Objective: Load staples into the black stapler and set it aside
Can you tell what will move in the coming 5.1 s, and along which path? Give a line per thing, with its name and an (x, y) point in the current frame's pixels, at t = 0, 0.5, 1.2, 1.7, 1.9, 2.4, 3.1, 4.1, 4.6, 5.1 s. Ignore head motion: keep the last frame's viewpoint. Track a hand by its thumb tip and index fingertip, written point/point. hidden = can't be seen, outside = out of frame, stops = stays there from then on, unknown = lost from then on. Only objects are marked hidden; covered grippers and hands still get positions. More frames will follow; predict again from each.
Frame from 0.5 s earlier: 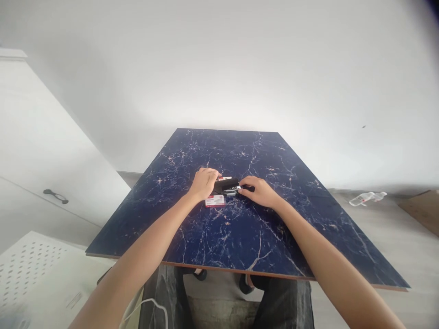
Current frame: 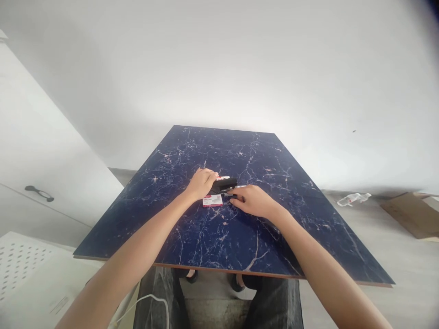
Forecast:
right hand: (233, 200)/(228, 198) (236, 198)/(238, 199) (247, 179)/(255, 180) (247, 180)/(246, 179) (245, 183)/(243, 183) (242, 189)/(239, 176) (243, 189)/(238, 177) stops

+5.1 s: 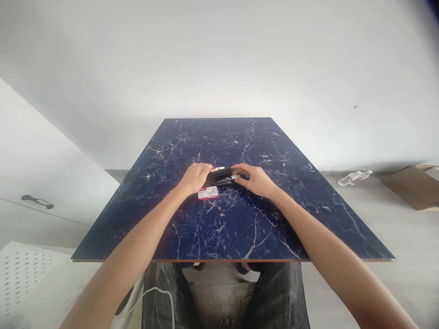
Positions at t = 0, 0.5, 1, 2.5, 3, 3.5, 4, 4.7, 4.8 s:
left hand: (210, 164)/(214, 173) (210, 164)/(214, 173) (210, 164)/(214, 173) (220, 176)/(223, 170) (220, 176)/(223, 170) (221, 177)/(223, 170) (205, 188)/(200, 185) stops
right hand: (238, 179)/(231, 169) (238, 179)/(231, 169) (238, 179)/(231, 170) (239, 176)/(235, 169) (240, 177)/(236, 172) (239, 180)/(237, 177) (238, 186)/(248, 184) (227, 194)/(236, 192) (227, 191)/(236, 190)

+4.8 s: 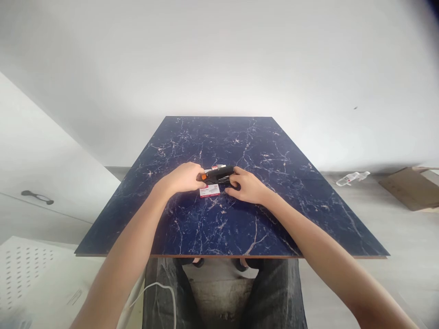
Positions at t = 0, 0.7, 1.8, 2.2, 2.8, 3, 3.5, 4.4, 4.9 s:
black stapler: (218, 175) (235, 168) stops
red and white staple box: (209, 190) (216, 184) (226, 184) (226, 184) (226, 184) (226, 184) (226, 184) (226, 184) (227, 191)
red and white staple box: (207, 170) hidden (203, 174) (208, 182) (212, 183) (221, 175) (225, 180) stops
left hand: (208, 186)/(200, 185) (217, 193)/(220, 182) (207, 180)/(207, 162) (206, 195)/(212, 174) (219, 194)/(215, 176) (224, 186)/(221, 168) (228, 192)/(231, 172) (222, 171)/(225, 171) (226, 196)/(226, 163)
right hand: (229, 189)/(238, 189) (236, 175)/(244, 173) (234, 182)/(244, 179) stops

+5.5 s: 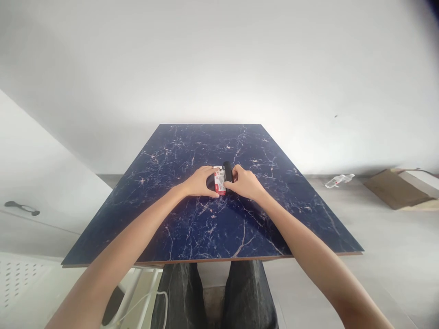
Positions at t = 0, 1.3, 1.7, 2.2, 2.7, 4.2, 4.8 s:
black stapler: (228, 174) (313, 176) (295, 168) stops
red and white staple box: (221, 192) hidden (285, 180) stops
red and white staple box: (219, 184) hidden (285, 174) stops
small white box with picture: (219, 171) (285, 159) (278, 163) stops
left hand: (219, 197)/(221, 169) (236, 150)/(228, 159) (169, 152)/(174, 160) (170, 151)/(176, 158) (171, 156)/(179, 153) (213, 165)/(214, 170) (199, 169)/(201, 172)
right hand: (227, 184)/(234, 179) (282, 155)/(282, 150) (167, 248)/(148, 235) (156, 301)/(124, 286) (196, 178)/(194, 171) (263, 156)/(246, 150) (253, 159)/(252, 161)

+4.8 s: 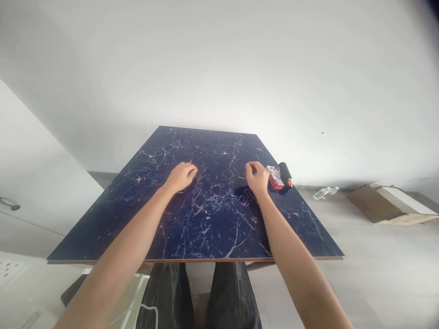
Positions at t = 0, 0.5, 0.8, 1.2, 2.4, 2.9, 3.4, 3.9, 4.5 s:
black stapler: (285, 175) (285, 175) (286, 172) (239, 167) (172, 163) stops
red and white staple box: (276, 186) (274, 186) (273, 185) (228, 182) hidden hidden hidden hidden hidden
red and white staple box: (276, 180) (275, 179) (274, 178) (229, 175) hidden hidden hidden hidden hidden
small white box with picture: (272, 170) (272, 170) (271, 170) (228, 165) (168, 155) hidden hidden hidden (157, 146)
left hand: (198, 170)/(199, 174) (198, 173)/(198, 177) (202, 171)/(204, 178) (191, 170)/(196, 172) (167, 170)/(172, 162) (166, 164)/(179, 163) (166, 163)/(178, 162) (165, 164)/(177, 160) (164, 166)/(175, 160)
right hand: (249, 164)/(247, 167) (280, 168)/(287, 161) (281, 175)/(287, 174) (235, 171)/(239, 169) (185, 166)/(180, 159) stops

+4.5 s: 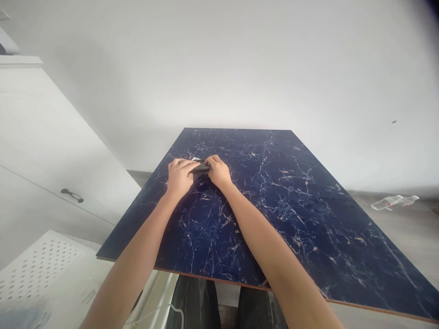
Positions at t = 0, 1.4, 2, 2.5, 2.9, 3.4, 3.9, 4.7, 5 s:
black stapler: (200, 169) (193, 165) (192, 169) (191, 159) (190, 163) stops
red and white staple box: hidden hidden (181, 169) (201, 166) (196, 175) stops
left hand: (189, 171)/(200, 165) (193, 169)/(190, 159) (177, 172)/(180, 165) (199, 169)/(201, 169) (183, 165)/(184, 160) (188, 166)/(191, 164) (223, 193)/(227, 192) (230, 200)/(234, 199) (186, 162)/(187, 156)
right hand: (211, 168)/(205, 165) (205, 170)/(198, 170) (202, 175)/(200, 174) (214, 161)/(209, 160) (205, 169)/(202, 164) (213, 165)/(208, 163) (237, 191)/(234, 193) (240, 195)/(234, 193) (240, 196)/(233, 193)

